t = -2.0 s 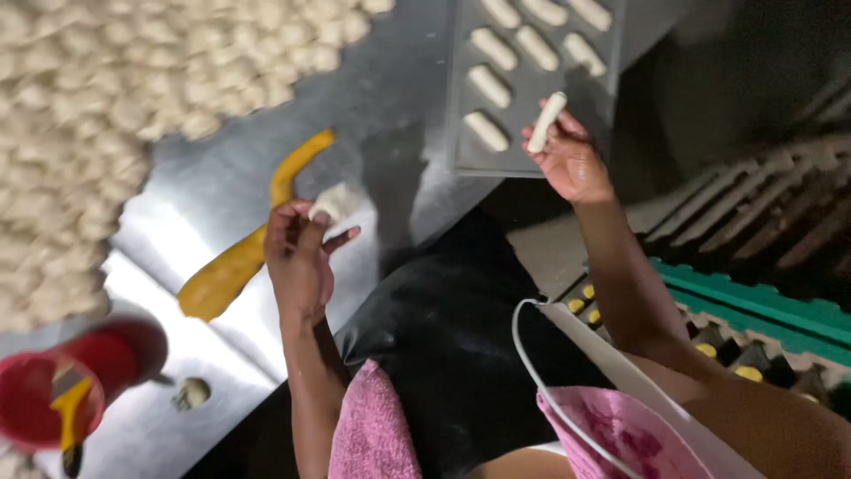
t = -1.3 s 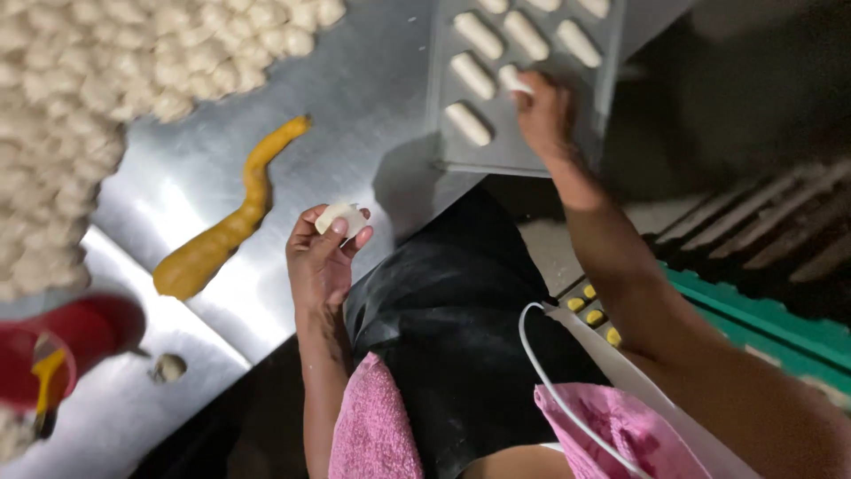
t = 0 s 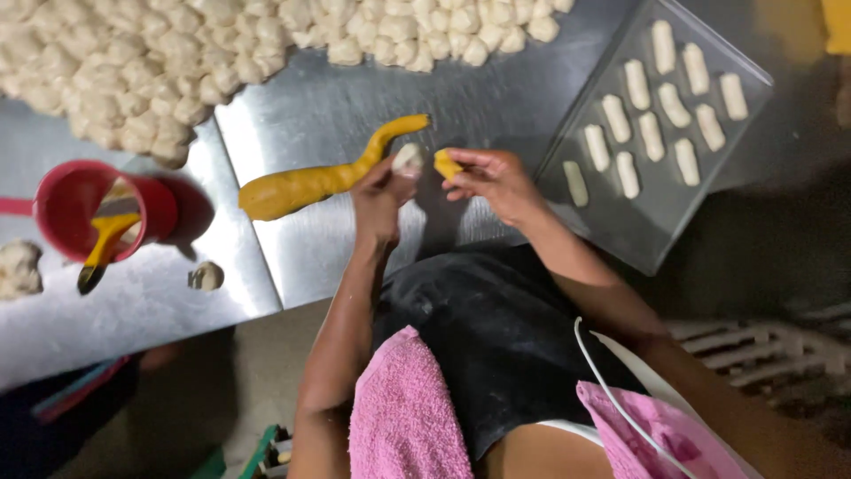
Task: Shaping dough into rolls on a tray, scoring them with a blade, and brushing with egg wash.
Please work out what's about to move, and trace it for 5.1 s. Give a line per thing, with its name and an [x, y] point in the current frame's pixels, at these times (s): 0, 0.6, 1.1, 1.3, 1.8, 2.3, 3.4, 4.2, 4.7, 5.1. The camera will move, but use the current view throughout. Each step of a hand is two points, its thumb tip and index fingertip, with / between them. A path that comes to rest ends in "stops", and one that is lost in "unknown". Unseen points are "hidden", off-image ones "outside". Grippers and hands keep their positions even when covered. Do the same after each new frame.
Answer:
white dough piece: [408, 161] [491, 171] [477, 161] [477, 154] [486, 164] hidden [506, 157] [514, 163] [513, 173] [501, 185]
small piece of yellow filling: [447, 164] [477, 173] [467, 165] hidden hidden hidden hidden hidden hidden hidden
left hand: [403, 172]/[402, 162] [470, 169]/[469, 158] [459, 167]/[459, 161] [465, 166]/[466, 161] [450, 185]/[447, 175] [455, 182]/[452, 176] [483, 164]/[483, 150] [480, 180]/[481, 161] [480, 184]/[479, 165] [485, 194]/[475, 168]
right hand: [455, 180]/[447, 155] [490, 185]/[488, 165] [477, 167]/[478, 157] [475, 163]/[473, 158] [452, 120]/[476, 76] [452, 140]/[473, 98] [503, 167]/[496, 151] [503, 174]/[498, 160] [502, 185]/[500, 173] [498, 197]/[491, 164]

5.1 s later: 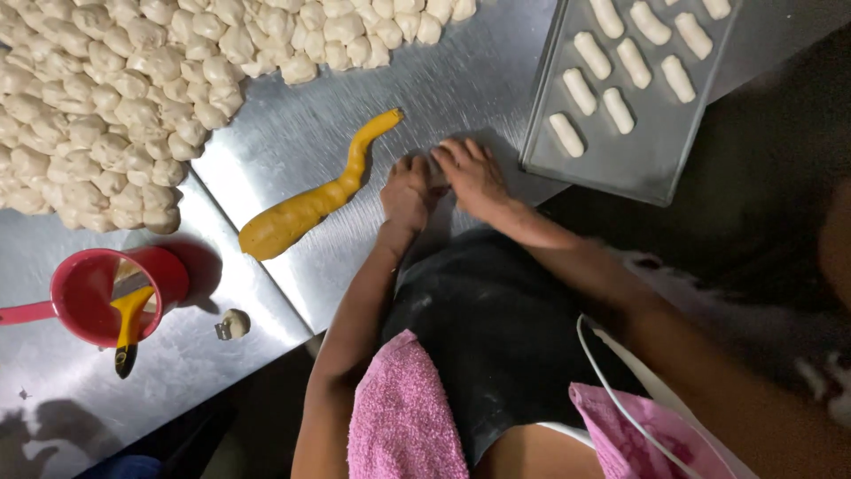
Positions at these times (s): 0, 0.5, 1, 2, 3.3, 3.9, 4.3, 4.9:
white dough piece: [440, 184] [447, 182] [453, 180] [703, 126] [608, 129] stops
white dough piece: hidden hidden hidden hidden [199, 51] [296, 238] [291, 243] [404, 142]
left hand: [442, 188]/[425, 164] [374, 218]/[360, 215] [382, 210]/[371, 206] [475, 194]/[462, 194] [186, 66]/[180, 62] [301, 252]/[287, 229] [289, 250]/[281, 234] [409, 161]/[410, 136]
right hand: [456, 188]/[439, 156] [401, 134]/[434, 69] [452, 197]/[450, 167] [665, 146]/[675, 130] [534, 199]/[548, 184] [338, 135]/[325, 117] [339, 130]/[336, 127] [434, 152]/[426, 135]

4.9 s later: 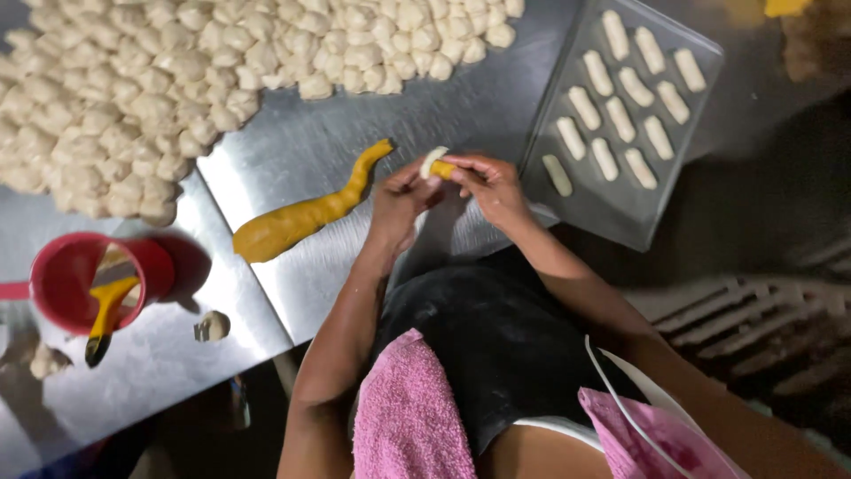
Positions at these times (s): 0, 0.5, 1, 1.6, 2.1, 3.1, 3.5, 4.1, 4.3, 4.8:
white dough piece: [432, 161] [459, 175] [447, 168] [437, 170] [436, 174] [439, 189] [434, 184] [440, 189] [435, 183] [419, 211]
left hand: [436, 179]/[437, 156] [451, 172]/[438, 171] [442, 176]/[443, 174] [411, 187]/[413, 181] [426, 175]/[418, 162] [430, 198]/[428, 183] [437, 198]/[421, 177] [436, 201]/[425, 185] [423, 193]/[416, 176] [415, 208]/[403, 205]
right hand: [457, 173]/[449, 158] [472, 181]/[469, 167] [452, 173]/[451, 171] [402, 140]/[409, 103] [436, 156]/[425, 146] [446, 187]/[439, 177] [445, 188]/[436, 172] [443, 197]/[436, 186] [445, 191]/[436, 176] [445, 224]/[433, 202]

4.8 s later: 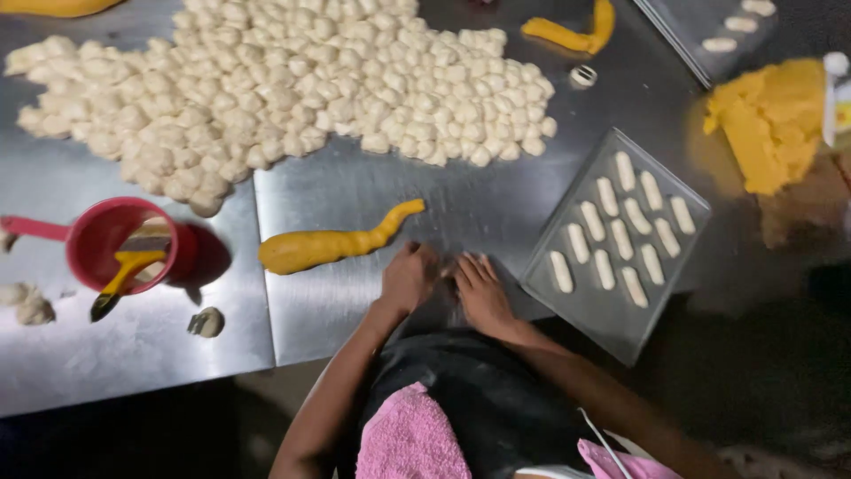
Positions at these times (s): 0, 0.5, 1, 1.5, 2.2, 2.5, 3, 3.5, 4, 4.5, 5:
white dough piece: [447, 273] [456, 265] [465, 258] [507, 248] [595, 311] [592, 304] [578, 290] stops
white dough piece: hidden hidden hidden [369, 186] [510, 251] [502, 256] [402, 255] [309, 278] [374, 238] [456, 233] [440, 229]
small piece of yellow filling: hidden hidden hidden hidden hidden hidden hidden hidden [431, 215] [454, 234] [437, 229]
left hand: [444, 268]/[433, 263] [307, 260]/[296, 258] [216, 170]/[207, 169] [363, 200]/[360, 172] [509, 257]/[512, 240] [501, 262]/[502, 244] [404, 261]/[401, 245] [306, 283]/[301, 272] [370, 232]/[371, 229] [463, 239]/[467, 227] [435, 230]/[429, 230]
right hand: [460, 291]/[457, 269] [404, 192]/[435, 153] [470, 265]/[470, 254] [524, 253]/[514, 240] [612, 316]/[598, 292] [596, 313]/[608, 304] [480, 238]/[487, 223] [376, 209]/[376, 203] [438, 210]/[433, 202] [466, 239]/[462, 228] [449, 240]/[448, 232]

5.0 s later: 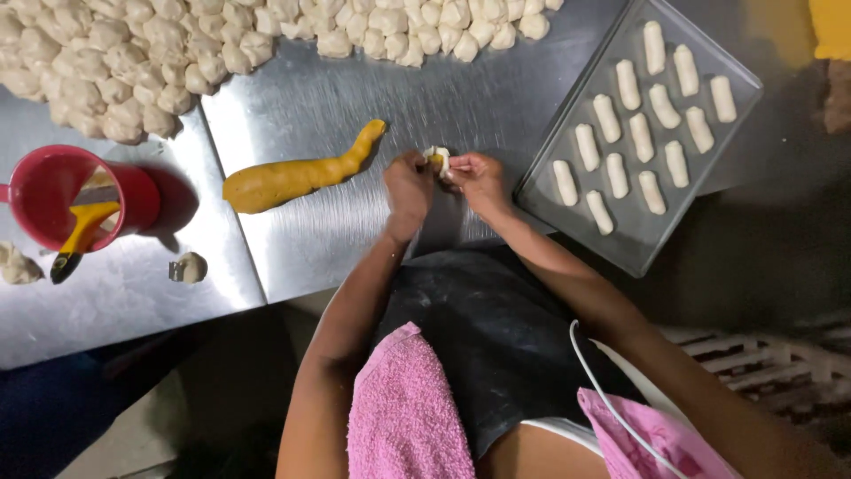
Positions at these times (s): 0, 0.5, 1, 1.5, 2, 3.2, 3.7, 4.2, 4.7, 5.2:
white dough piece: [437, 161] [429, 153] [438, 162] [436, 161] [435, 163] [444, 167] [431, 193] [457, 180] [480, 169] [624, 178]
left hand: [432, 163]/[424, 163] [437, 200]/[443, 192] [420, 195]/[412, 186] [425, 163]/[420, 144] [437, 169]/[417, 138] [444, 181]/[429, 156] [414, 193]/[406, 190] [332, 236]/[323, 241] [412, 202]/[407, 205] [492, 181]/[486, 186]
right hand: [449, 172]/[448, 163] [428, 129]/[428, 132] [392, 133]/[391, 88] [432, 143]/[423, 122] [441, 159]/[437, 135] [458, 173]/[443, 154] [448, 216]/[443, 185] [395, 71]/[426, 13] [487, 180]/[488, 159] [647, 181]/[615, 159]

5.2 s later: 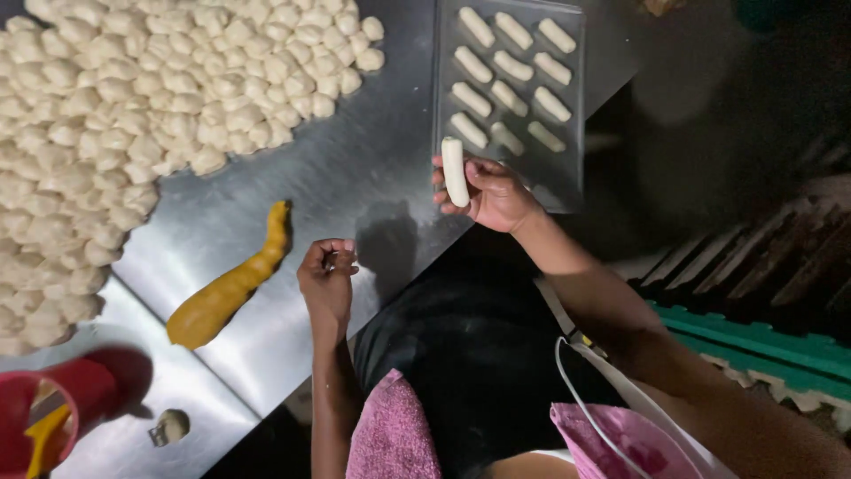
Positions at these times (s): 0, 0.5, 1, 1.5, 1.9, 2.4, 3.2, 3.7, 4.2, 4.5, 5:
white dough roll: [507, 138] [507, 138] [507, 138] [477, 154] [448, 154] [471, 143] [545, 119] [594, 115] [662, 96] stops
white dough piece: [545, 136] [545, 136] [545, 136] [517, 156] [489, 161] [511, 150] [584, 114] [625, 88] [681, 56] stops
white dough piece: [483, 188] [483, 188] [483, 188] [478, 195] [444, 195] [464, 184] [551, 158] [619, 144] [695, 105] stops
white dough piece: [455, 172] [561, 171] [548, 175] [527, 190] [500, 191] [529, 178] [612, 138] [661, 105] [711, 64] stops
metal baking tray: [508, 101] [508, 101] [508, 101] [483, 115] [458, 117] [480, 106] [540, 84] [561, 87] [616, 87] stops
left hand: [348, 241]/[349, 247] [401, 223]/[400, 227] [398, 207]/[393, 207] [397, 193]/[392, 196] [382, 182]/[367, 184] [372, 164]/[366, 165] [452, 177]/[445, 180] [527, 210]/[524, 217] [513, 133]/[520, 124] outside outside
right hand: [472, 165]/[439, 159] [543, 186]/[553, 171] [534, 190]/[546, 175] [553, 181]/[545, 190] [525, 199]/[522, 202] [534, 193]/[530, 198] [597, 146]/[597, 161] [629, 102]/[610, 111] [655, 138]/[648, 161] [622, 200]/[620, 212] [632, 194]/[639, 194]

